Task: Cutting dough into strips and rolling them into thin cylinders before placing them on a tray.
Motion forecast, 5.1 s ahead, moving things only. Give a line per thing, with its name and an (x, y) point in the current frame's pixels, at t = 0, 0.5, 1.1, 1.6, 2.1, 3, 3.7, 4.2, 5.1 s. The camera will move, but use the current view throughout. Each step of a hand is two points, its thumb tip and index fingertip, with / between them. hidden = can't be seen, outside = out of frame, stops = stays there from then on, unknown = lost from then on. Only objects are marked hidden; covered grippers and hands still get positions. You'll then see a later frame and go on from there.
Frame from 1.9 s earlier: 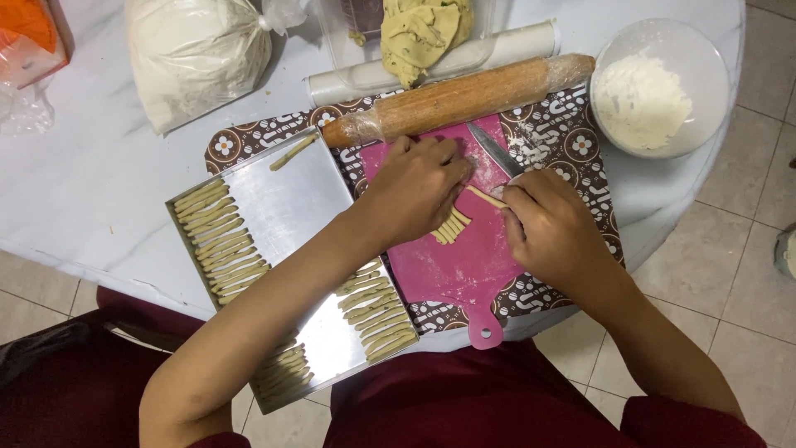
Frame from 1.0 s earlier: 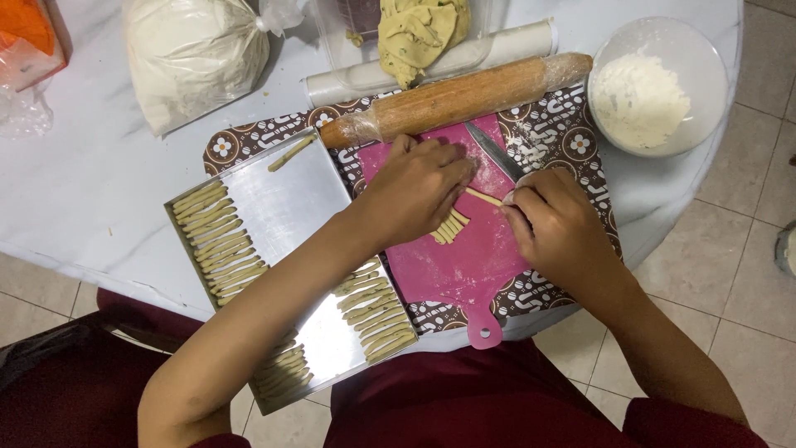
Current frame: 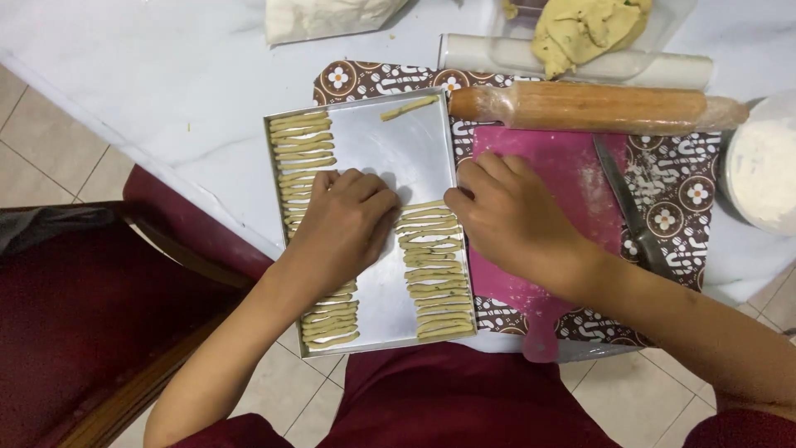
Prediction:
thin dough strip: hidden hidden hidden hidden (556, 215) (577, 206) (595, 211) (595, 210) (470, 197)
left hand: (393, 212)/(395, 211) (391, 210)/(399, 210) (391, 218)/(395, 215) (392, 202)/(394, 196) (535, 218)/(533, 205) (553, 209)/(554, 195) (576, 200)/(591, 189) (572, 201)/(587, 186) (425, 199)/(425, 199)
right hand: (464, 195)/(472, 211) (458, 197)/(463, 204) (454, 200)/(460, 202) (503, 187)/(505, 183) (564, 245)/(580, 219) (598, 215)/(602, 213) (617, 221)/(626, 224) (616, 222)/(625, 222) (505, 198)/(514, 202)

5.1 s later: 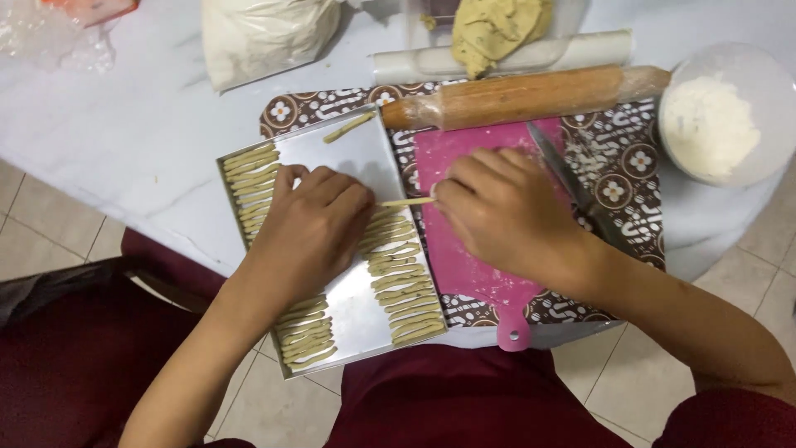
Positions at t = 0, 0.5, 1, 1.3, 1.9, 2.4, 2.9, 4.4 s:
thin dough strip: (405, 202) (373, 209) (373, 208) (371, 209) (381, 206) hidden hidden hidden
thin dough strip: hidden hidden hidden hidden (490, 202) (498, 207) (501, 209) (546, 203)
left hand: (363, 211)/(363, 211) (346, 218)/(348, 218) (344, 224)/(349, 221) (346, 225)/(349, 220) (360, 211)/(360, 202) (453, 215)/(443, 209) (448, 214)/(438, 209) (525, 210)/(533, 199)
right hand: (440, 197)/(450, 199) (404, 198)/(409, 206) (409, 202)/(412, 207) (410, 203)/(410, 205) (498, 208)/(497, 197) (517, 205)/(510, 197) (523, 202)/(522, 198) (556, 211)/(558, 205)

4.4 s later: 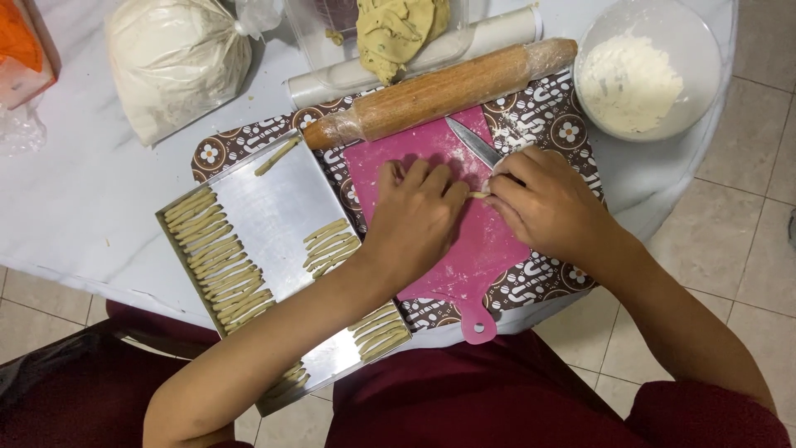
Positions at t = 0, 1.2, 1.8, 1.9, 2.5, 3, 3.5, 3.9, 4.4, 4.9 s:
thin dough strip: (479, 194) (391, 216) (314, 224) (313, 224) (311, 225) (316, 226) (312, 229) stops
left hand: (457, 206)/(462, 194) (369, 233)/(367, 237) (287, 238)/(291, 236) (288, 239)/(294, 234) (284, 238)/(288, 236) (285, 239)/(288, 239) (283, 244)/(282, 243) (282, 242)/(282, 240) (273, 246)/(273, 247) (277, 246)/(278, 242)
right hand: (492, 199)/(494, 192) (443, 203)/(448, 204) (333, 221)/(344, 223) (331, 217)/(343, 217) (328, 213)/(338, 216) (342, 209)/(348, 211) (339, 206)/(338, 210) (347, 211)/(340, 211) (341, 208)/(342, 214) (339, 211)/(337, 214)

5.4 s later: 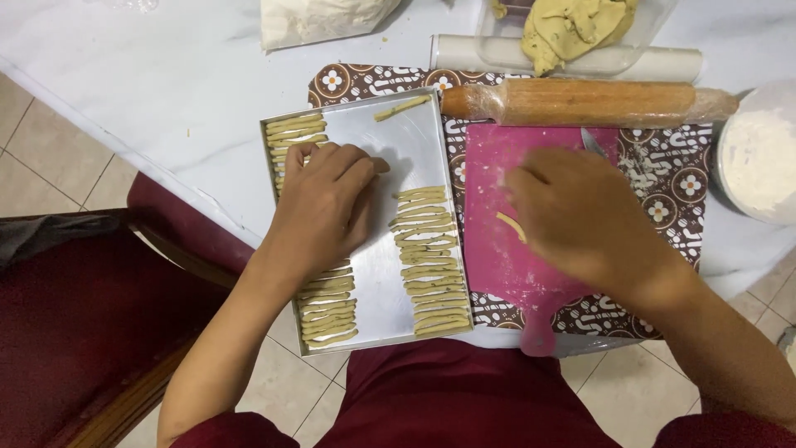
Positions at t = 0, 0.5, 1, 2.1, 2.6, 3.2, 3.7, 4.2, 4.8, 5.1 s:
thin dough strip: hidden (537, 219) (536, 222) (561, 221) (587, 212) (566, 210) (463, 188) (415, 184) (414, 181) (422, 181)
left hand: (368, 186)/(382, 173) (472, 166)/(483, 168) (499, 201)/(497, 202) (531, 216)/(532, 207) (573, 217)/(576, 205) (548, 211)/(541, 204) (425, 196)/(428, 194) (386, 189)/(388, 189) (383, 192)/(388, 190) (374, 185)/(381, 184)
right hand: (528, 189)/(539, 206) (546, 212)/(529, 192) (538, 218)/(539, 208) (576, 211)/(575, 205) (598, 216)/(602, 211) (595, 213)/(600, 214) (502, 189)/(507, 189) (447, 174)/(454, 182) (452, 176)/(446, 174) (452, 172)/(453, 177)

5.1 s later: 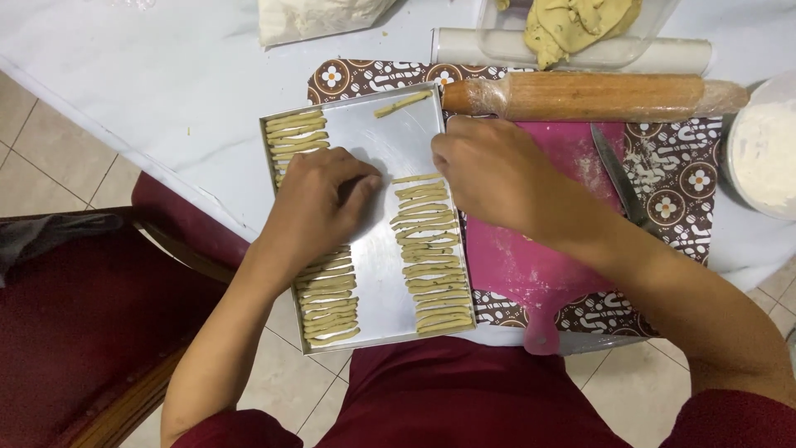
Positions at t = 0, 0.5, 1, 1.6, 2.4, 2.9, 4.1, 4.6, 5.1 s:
thin dough strip: (532, 221) (532, 221) (532, 221) (536, 219) (574, 213) (550, 208) (436, 176) (414, 174) (415, 175)
left hand: (373, 183)/(380, 181) (417, 183)/(424, 179) (444, 175)/(453, 171) (496, 210)/(492, 201) (567, 219)/(565, 204) (535, 218)/(531, 213) (402, 178)/(403, 181) (384, 179)/(386, 178) (393, 182)/(395, 183)
right hand: (453, 169)/(454, 174) (537, 202)/(530, 196) (545, 208)/(534, 198) (550, 208)/(551, 204) (596, 218)/(598, 215) (594, 214)/(597, 209) (486, 178)/(489, 180) (453, 164)/(450, 168) (455, 172)/(448, 171)

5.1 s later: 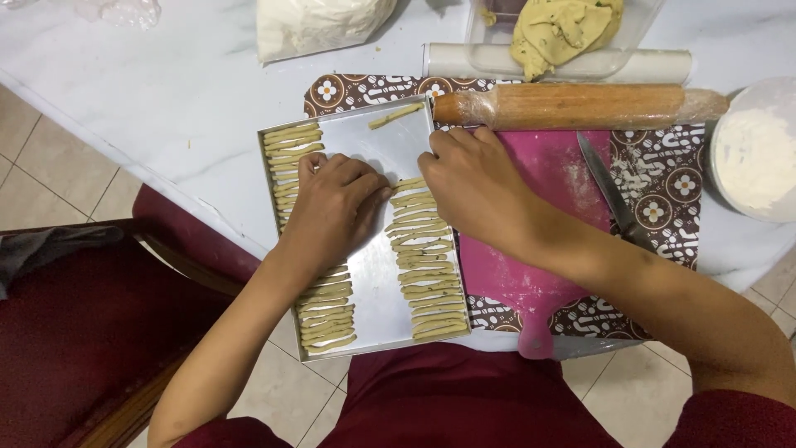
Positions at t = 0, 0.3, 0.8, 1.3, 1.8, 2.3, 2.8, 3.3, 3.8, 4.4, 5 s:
thin dough strip: hidden hidden (520, 225) (532, 221) (570, 210) (544, 207) (477, 198) (445, 185) (405, 173) (404, 174) hidden
left hand: (386, 190)/(388, 191) (377, 177)/(387, 170) (477, 226)/(474, 220) (518, 230)/(514, 221) (561, 220)/(563, 207) (535, 214)/(524, 209) (458, 197)/(458, 194) (409, 188)/(408, 189) (374, 176)/(378, 176) (373, 182)/(378, 184) (449, 221)/(446, 207)
right hand: (447, 180)/(440, 179) (477, 183)/(472, 177) (538, 216)/(527, 213) (556, 217)/(554, 212) (580, 218)/(583, 212) (578, 206)/(583, 208) (497, 201)/(502, 199) (483, 179)/(489, 186) (440, 163)/(440, 171) (444, 166)/(436, 166) (527, 235)/(536, 214)

